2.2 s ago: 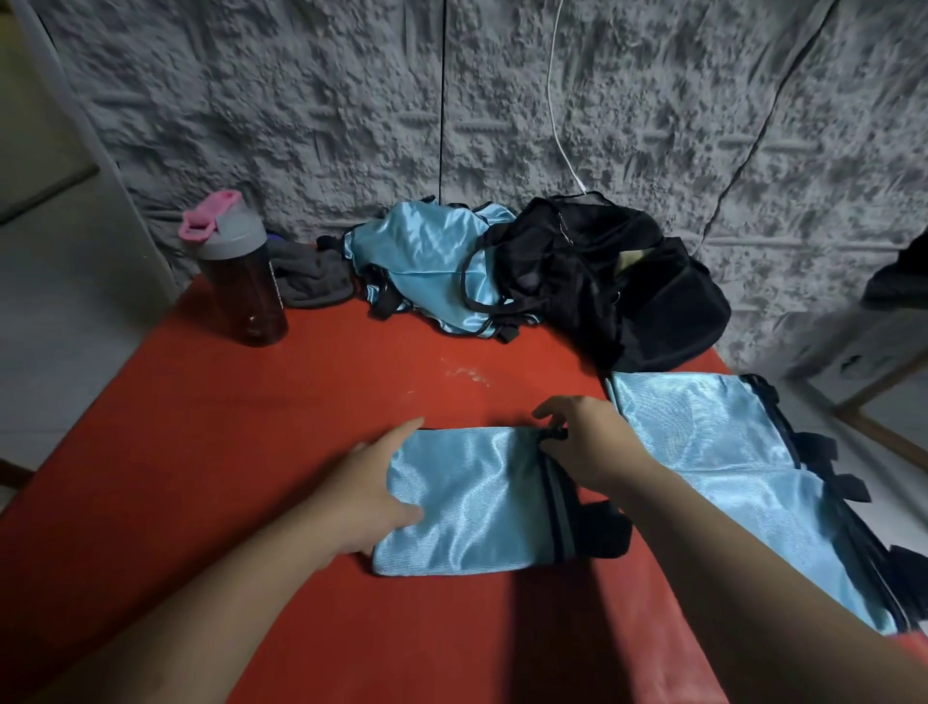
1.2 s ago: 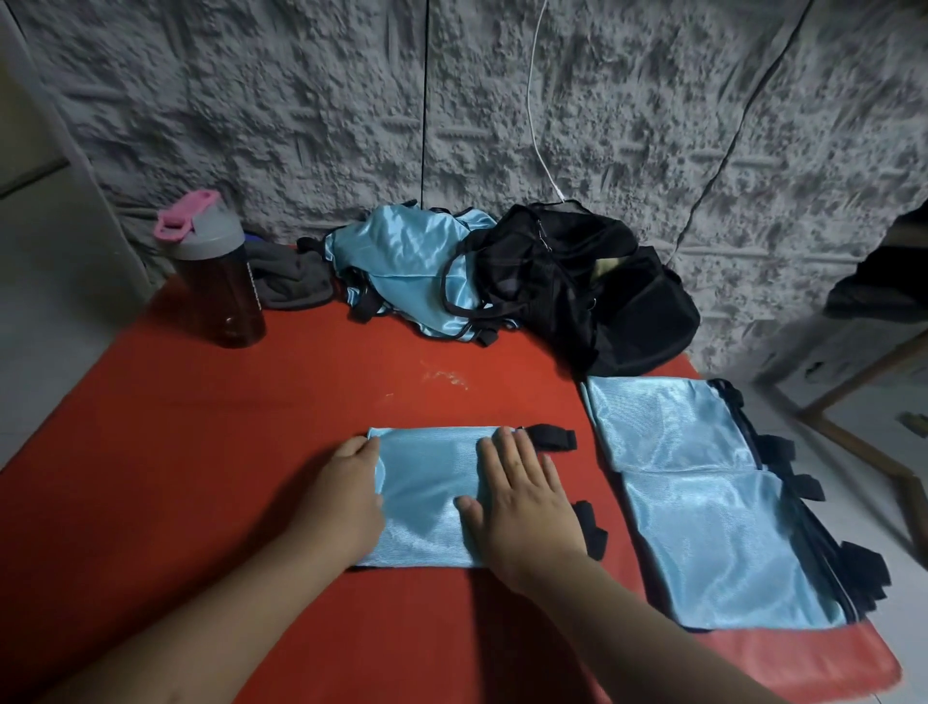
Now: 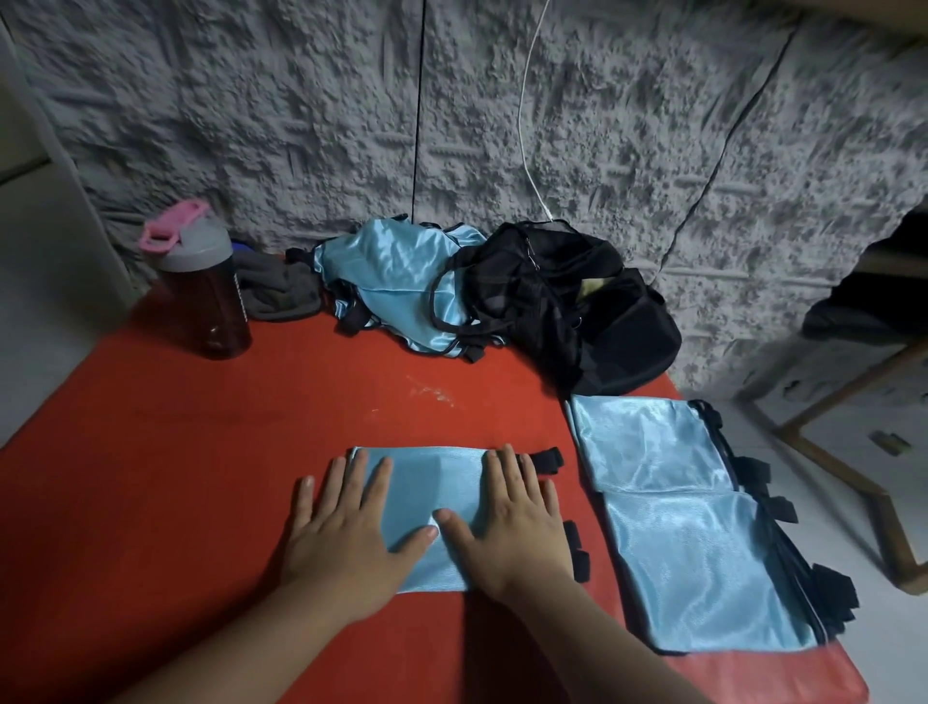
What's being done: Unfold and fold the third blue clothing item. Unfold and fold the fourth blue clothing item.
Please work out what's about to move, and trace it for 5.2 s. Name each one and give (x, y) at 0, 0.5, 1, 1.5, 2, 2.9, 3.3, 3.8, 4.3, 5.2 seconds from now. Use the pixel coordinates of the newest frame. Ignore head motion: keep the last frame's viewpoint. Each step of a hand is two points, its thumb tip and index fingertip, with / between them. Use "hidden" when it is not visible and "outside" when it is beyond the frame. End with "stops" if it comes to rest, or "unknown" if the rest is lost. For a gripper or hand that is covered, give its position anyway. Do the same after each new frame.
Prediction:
light blue satin vest with black trim: (439, 515) (435, 518) (432, 516) (439, 514) (523, 453) (655, 440) stops
left hand: (430, 520)/(382, 449) (366, 495)/(336, 505) (373, 506)/(359, 484) (347, 531)/(370, 490) (445, 453)/(461, 405) (593, 456)/(594, 417) (628, 447)/(630, 408) (605, 449)/(585, 403) (484, 454)/(474, 416) (429, 383)/(422, 361)
right hand: (443, 505)/(497, 444) (504, 496)/(533, 511) (503, 506)/(525, 510) (499, 510)/(504, 492) (593, 442)/(603, 425) (727, 420)/(743, 411) (677, 423)/(686, 397) (658, 429)/(681, 402) (506, 432)/(507, 420) (431, 432)/(445, 385)

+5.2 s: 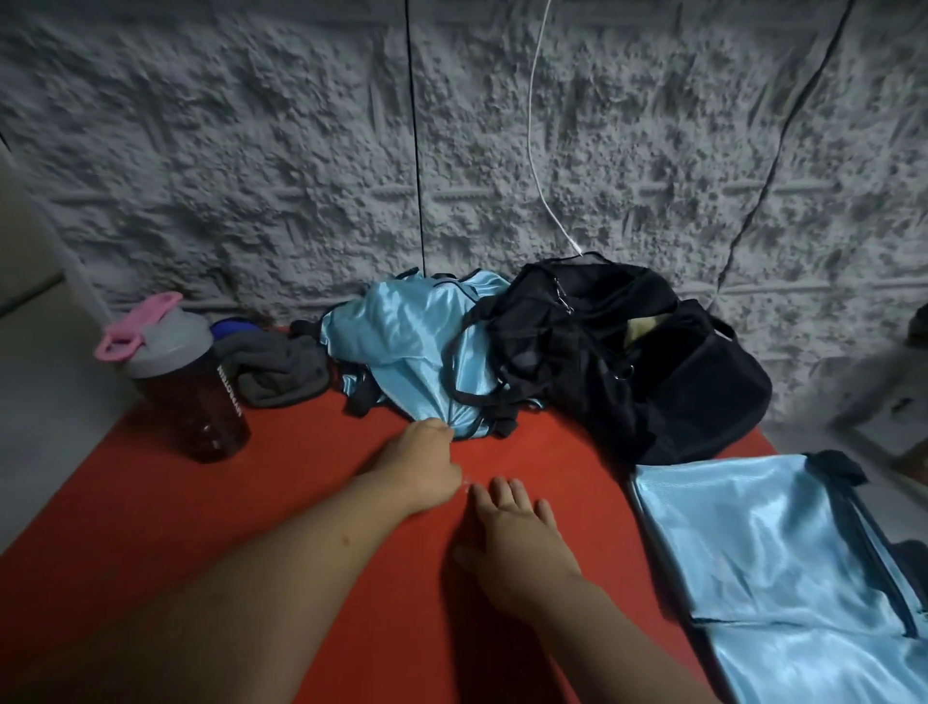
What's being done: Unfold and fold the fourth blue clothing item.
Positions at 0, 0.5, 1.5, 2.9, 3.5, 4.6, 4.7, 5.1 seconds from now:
light blue satin vest with black trim: (410, 353) (403, 492) (362, 606) (369, 685) (375, 698) outside outside (376, 703)
left hand: (456, 467)/(446, 437) outside/(429, 658) (338, 590)/(326, 638) outside/(323, 616) (328, 689)/(303, 643) (298, 612)/(268, 637) (315, 632)/(295, 634) (266, 569)/(245, 572)
right hand: (462, 538)/(475, 470) (447, 603)/(464, 513) outside (455, 681)/(471, 612) (415, 649)/(431, 570) (437, 575)/(477, 592) (402, 611)/(435, 633) (487, 528)/(480, 496)

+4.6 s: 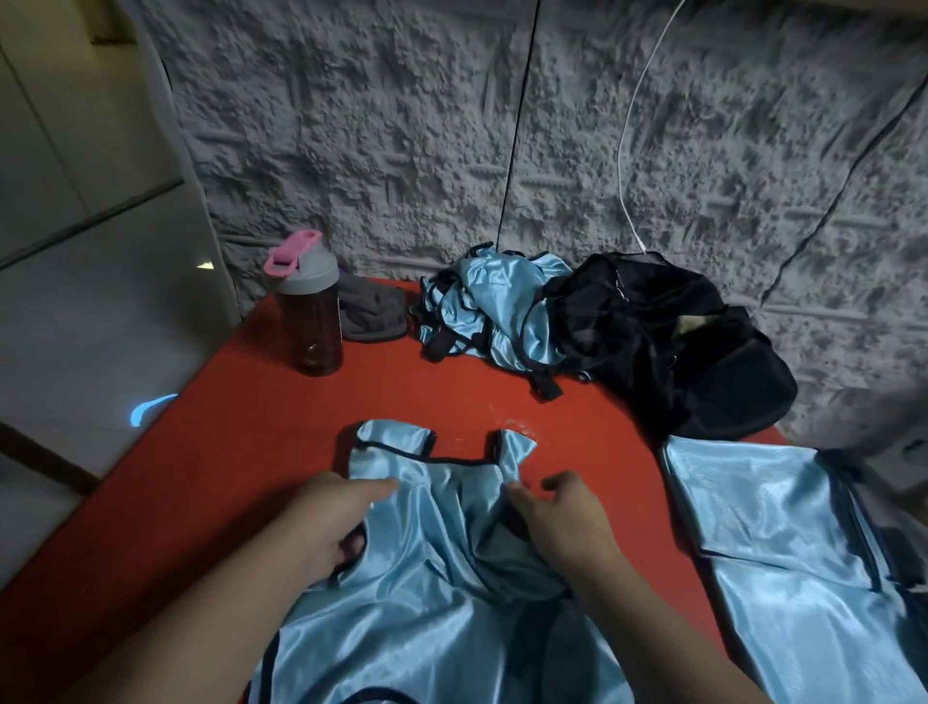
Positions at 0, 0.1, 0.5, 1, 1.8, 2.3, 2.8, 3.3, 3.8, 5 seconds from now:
light blue satin vest with black trim: (442, 588) (440, 593) (451, 563) (463, 574) (468, 583) (460, 579) (450, 570) (465, 560) (477, 564) (445, 550)
left hand: (400, 489)/(377, 502) (414, 503)/(397, 503) (378, 453)/(371, 449) (434, 526)/(409, 449) (449, 562)/(417, 458) (409, 499)/(384, 436) (396, 483)/(357, 426) (438, 489)/(404, 427) (468, 472)/(463, 426) (363, 415)/(377, 395)
right hand: (508, 481)/(535, 501) (479, 501)/(500, 523) (553, 452)/(549, 428) (515, 520)/(546, 492) (500, 511)/(526, 471) (530, 495)/(530, 472) (514, 508)/(550, 458) (515, 511)/(547, 457) (516, 518)/(548, 458) (516, 504)/(544, 455)

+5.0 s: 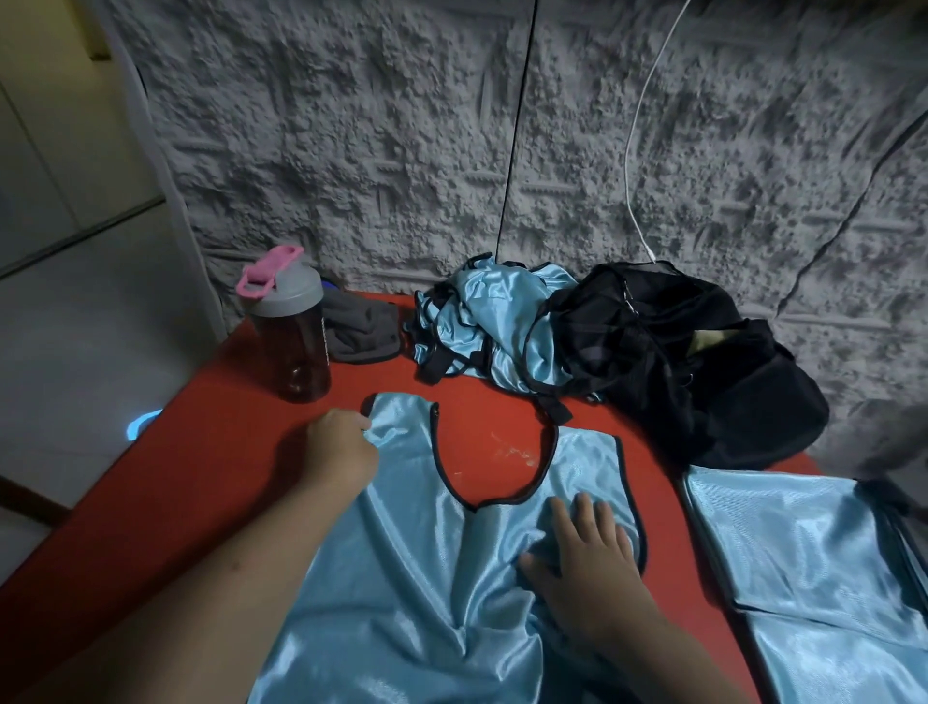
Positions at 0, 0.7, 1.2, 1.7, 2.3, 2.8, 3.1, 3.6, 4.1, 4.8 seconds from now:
light blue satin vest with black trim: (442, 602) (463, 595) (453, 588) (459, 586) (487, 608) (490, 645) (475, 700) (477, 700) outside outside
left hand: (350, 446)/(366, 423) (444, 458)/(408, 410) (390, 404)/(403, 395) (396, 377)/(396, 361) (422, 615)/(399, 531) outside/(404, 646) outside outside outside outside
right hand: (521, 548)/(551, 489) (597, 515)/(603, 532) (604, 440)/(609, 433) (626, 402)/(625, 393) (574, 628)/(604, 574) outside/(635, 702) outside/(680, 691) outside outside outside

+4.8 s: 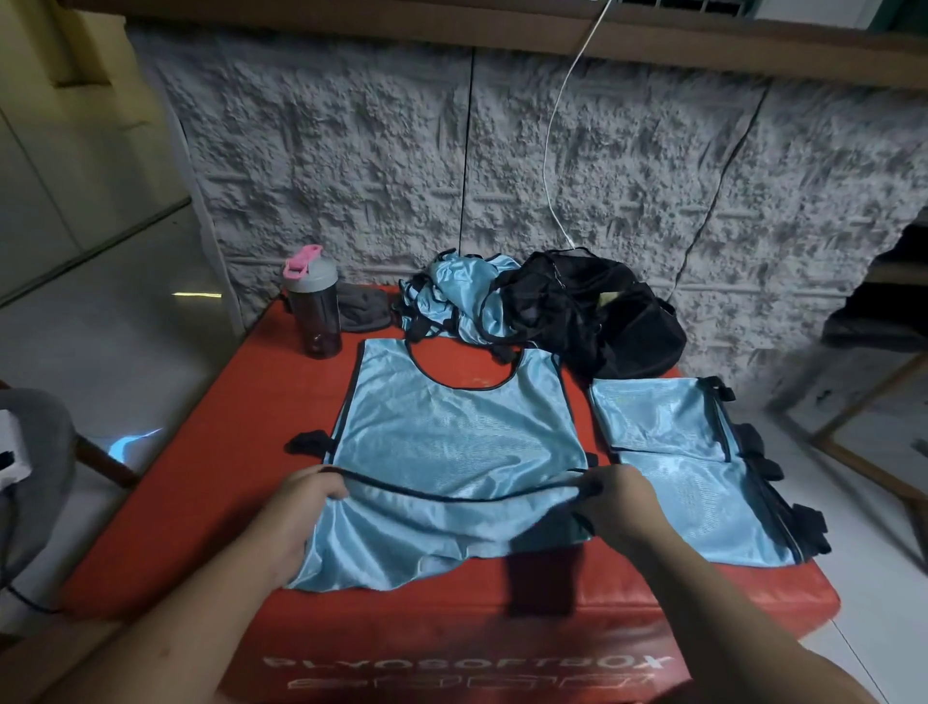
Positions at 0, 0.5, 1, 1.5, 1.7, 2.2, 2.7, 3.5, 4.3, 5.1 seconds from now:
light blue satin vest with black trim: (452, 479) (454, 478) (458, 470) (450, 487) (454, 496) (456, 513) (458, 467) (461, 451) (458, 446) (441, 476)
left hand: (350, 498)/(358, 489) (348, 460)/(351, 460) (310, 479)/(295, 479) (254, 520)/(238, 522) (259, 521)/(235, 519) (236, 487)/(245, 487) (304, 396)/(306, 406) (369, 355)/(353, 370) (414, 408)/(395, 378) (388, 443)/(369, 407)
right hand: (582, 511)/(574, 506) (619, 481)/(593, 460) (658, 474)/(654, 484) (687, 511)/(669, 518) (697, 511)/(686, 523) (689, 504)/(681, 515) (605, 401)/(603, 387) (571, 375)/(569, 382) (508, 402)/(528, 382) (495, 429)/(519, 405)

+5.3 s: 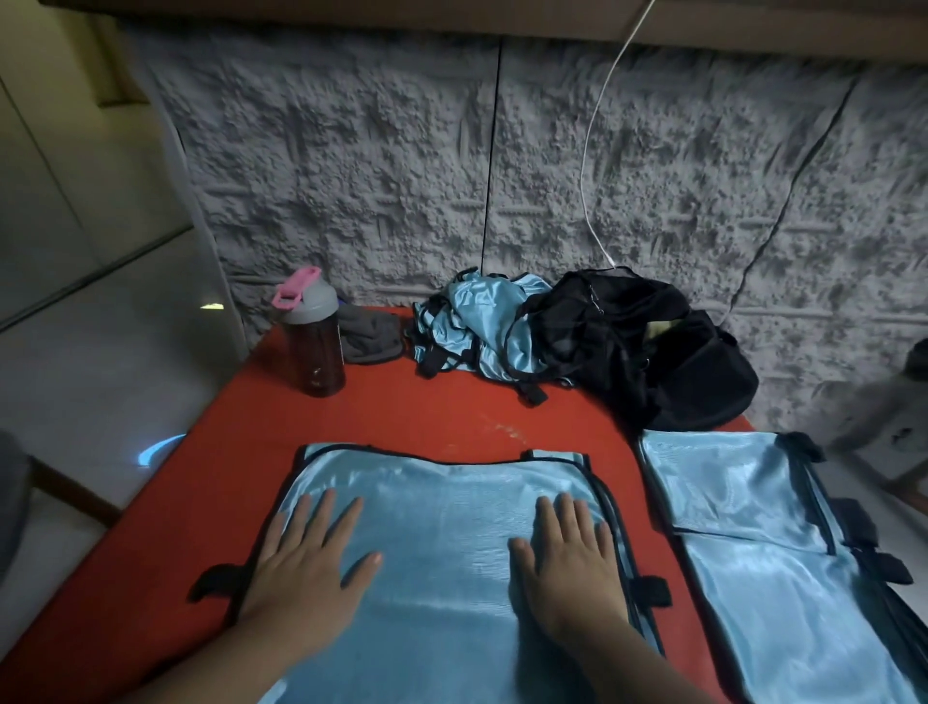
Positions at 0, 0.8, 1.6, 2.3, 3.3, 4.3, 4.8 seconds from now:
left hand: (370, 549)/(351, 495) (342, 471)/(327, 468) (327, 457)/(341, 449) (359, 475)/(347, 467) (326, 450)/(307, 446) (367, 473)/(354, 436) (401, 515)/(395, 470)
right hand: (518, 532)/(545, 494) (570, 475)/(583, 481) (572, 469)/(587, 482) (592, 465)/(596, 479) (580, 452)/(579, 439) (542, 484)/(564, 449) (485, 525)/(494, 471)

